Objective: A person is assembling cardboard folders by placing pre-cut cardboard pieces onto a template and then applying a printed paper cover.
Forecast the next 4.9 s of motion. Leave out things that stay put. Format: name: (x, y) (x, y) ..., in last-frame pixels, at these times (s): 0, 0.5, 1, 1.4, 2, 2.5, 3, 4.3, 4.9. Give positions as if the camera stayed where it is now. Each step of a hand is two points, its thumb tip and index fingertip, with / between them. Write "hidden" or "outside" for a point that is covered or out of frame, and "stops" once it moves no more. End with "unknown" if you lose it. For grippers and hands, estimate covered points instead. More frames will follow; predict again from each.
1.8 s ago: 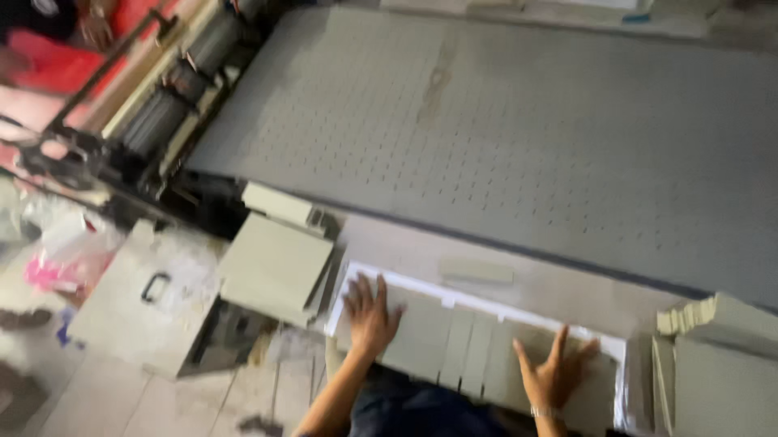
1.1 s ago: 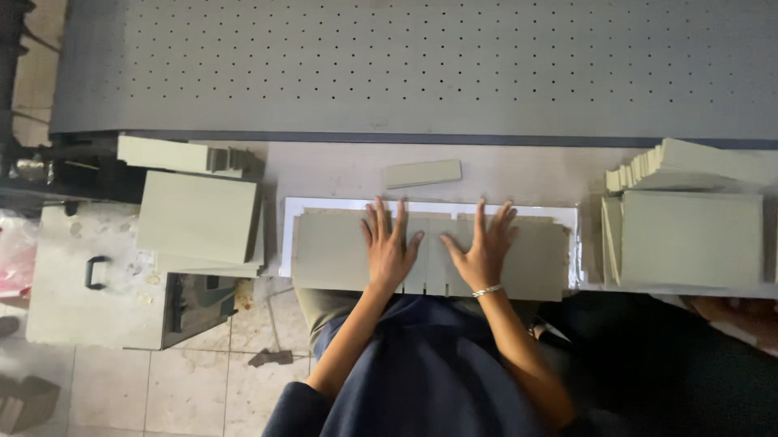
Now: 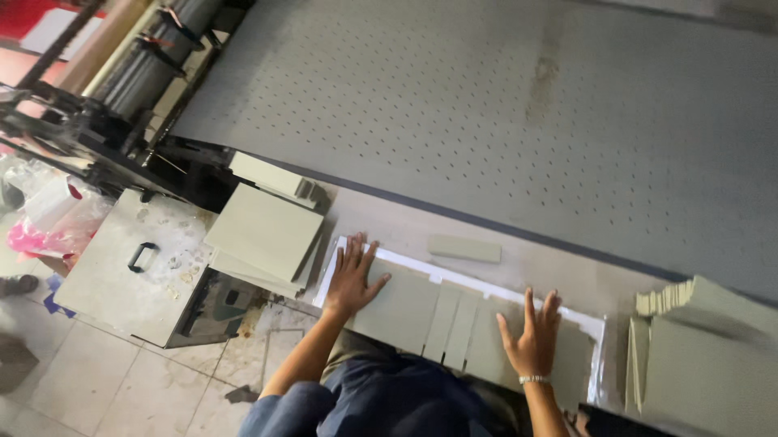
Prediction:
red and white cover sheet: hidden (193, 71) (193, 71) (193, 71) (193, 71) (193, 71) (193, 71) (516, 207) (473, 310)
left hand: (387, 276)/(375, 240) (359, 280)/(391, 247) (394, 281)/(394, 257) (383, 278)/(385, 279) (399, 286)/(394, 259) (402, 290)/(391, 252) (396, 289)/(391, 257) (393, 221)/(391, 191) (335, 254)/(328, 241)
right hand: (499, 317)/(530, 288) (498, 316)/(527, 287) (505, 318)/(534, 292) (524, 317)/(534, 303) (551, 318)/(551, 306) (496, 226)/(501, 210) (339, 170)/(333, 138) (626, 185)/(650, 185) (599, 350)/(599, 333)

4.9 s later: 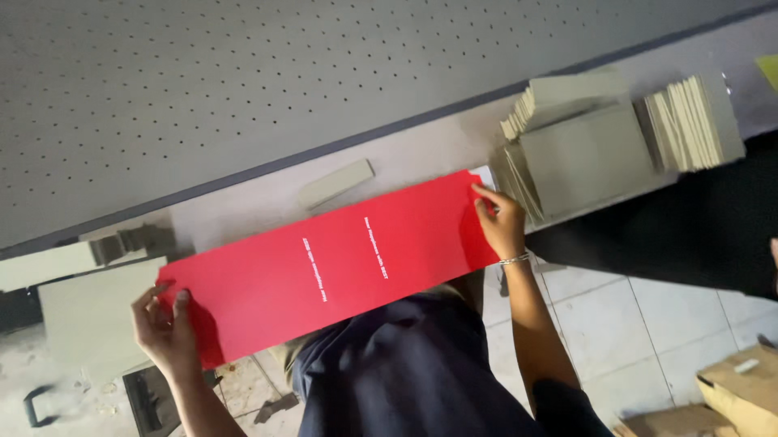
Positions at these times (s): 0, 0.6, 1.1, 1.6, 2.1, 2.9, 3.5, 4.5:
red and white cover sheet: (334, 261) (360, 263) stops
left hand: (181, 292)/(160, 288) (207, 305)/(215, 277) (209, 303)/(218, 278) (225, 297)/(227, 274) (226, 299)/(225, 269) (262, 277)/(226, 265) (417, 253)/(397, 222) (339, 292)/(320, 260)
right hand: (480, 200)/(474, 184) (486, 213)/(482, 194) (487, 214)/(480, 196) (485, 212)/(481, 198) (486, 207)/(484, 192) (367, 245)/(361, 217) (431, 209)/(444, 174) (396, 266)/(393, 225)

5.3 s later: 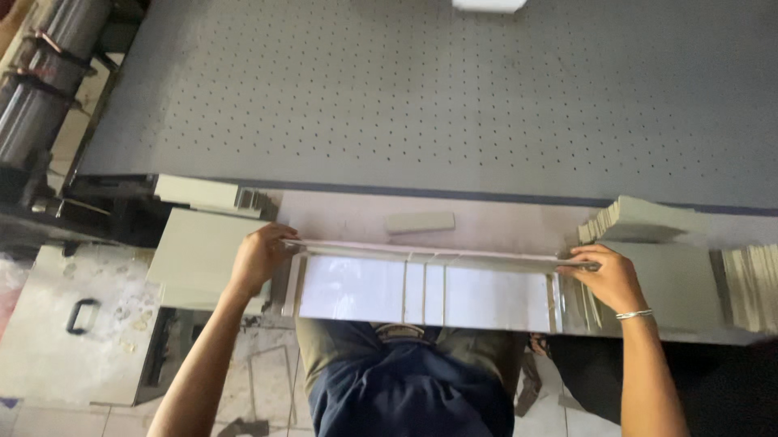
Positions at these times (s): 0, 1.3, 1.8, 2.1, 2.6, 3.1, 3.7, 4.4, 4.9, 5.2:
red and white cover sheet: (428, 255) (561, 128) stops
set of grey cardboard panels and spine strips: (428, 257) (561, 128) stops
large grey cardboard panel: (669, 282) (669, 282) (660, 292) (649, 297) (654, 293) (502, 302) (494, 295) stops
large grey cardboard panel: (204, 249) (204, 249) (204, 249) (204, 249) (204, 249) (204, 249) (207, 255) (253, 262) (345, 298) (354, 289)
left hand: (300, 251)/(300, 239) (375, 297)/(361, 273) (376, 295)/(363, 267) (377, 293)/(368, 268) (376, 293)/(371, 271) (372, 293)/(369, 272) (255, 289)/(230, 248) (236, 300)/(271, 264) (349, 337)/(365, 321) (364, 327)/(374, 317)
right hand: (560, 271)/(564, 264) (565, 285)/(574, 290) (650, 337)/(636, 301) (644, 335)/(630, 308) (631, 324)/(613, 306) (489, 334)/(471, 320) (490, 332)/(470, 320) (482, 342)/(479, 316) (476, 343)/(473, 320) (474, 340)/(472, 321)

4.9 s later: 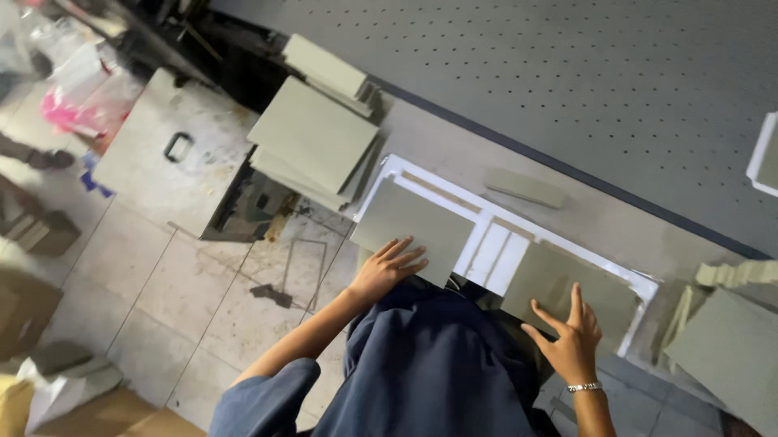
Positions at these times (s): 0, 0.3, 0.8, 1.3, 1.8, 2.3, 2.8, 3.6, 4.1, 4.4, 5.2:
large grey cardboard panel: (413, 231) (427, 226) (430, 223) stops
narrow grey cardboard strip: (525, 188) (525, 188) (525, 188) (522, 185) (571, 203) (508, 268) stops
narrow grey cardboard strip: hidden hidden hidden hidden (523, 181) (489, 254) (490, 251) (488, 256) stops
left hand: (406, 269)/(426, 261) (424, 266)/(437, 261) (471, 243)/(467, 226) (494, 194)/(502, 172) (500, 189)/(509, 171) (486, 287)/(497, 255) (485, 276)/(497, 253) (488, 276)/(504, 249) (486, 247)/(502, 218) (447, 232)/(450, 199) (445, 231)/(447, 211)
right hand: (524, 327)/(532, 305) (525, 324)/(532, 307) (531, 300)/(541, 280) (535, 204)/(540, 183) (563, 228)/(591, 211) (490, 287)/(511, 270) (494, 285)/(511, 265) (500, 270)/(517, 244) (536, 270)/(601, 256) (591, 284)/(662, 286) (524, 284)/(541, 260)

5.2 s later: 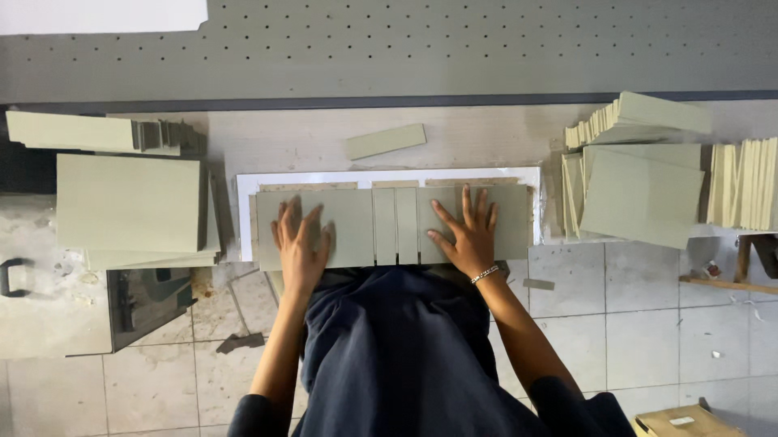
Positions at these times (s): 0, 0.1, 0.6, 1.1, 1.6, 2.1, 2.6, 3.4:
red and white cover sheet: (97, 16) (97, 16) (97, 16) (97, 16) (97, 16) (97, 16) (246, 8) (469, 66)
left hand: (331, 230)/(321, 211) (329, 228)/(318, 211) (332, 220)/(320, 200) (342, 221)/(330, 203) (340, 228)/(323, 205) (310, 249)/(306, 249) (302, 203)/(285, 181) (250, 155)/(207, 136)
right hand: (430, 234)/(433, 205) (430, 233)/(434, 204) (440, 221)/(481, 185) (434, 217)/(492, 176) (436, 218)/(477, 173) (395, 100)/(399, 52) (392, 21)/(365, 2) outside

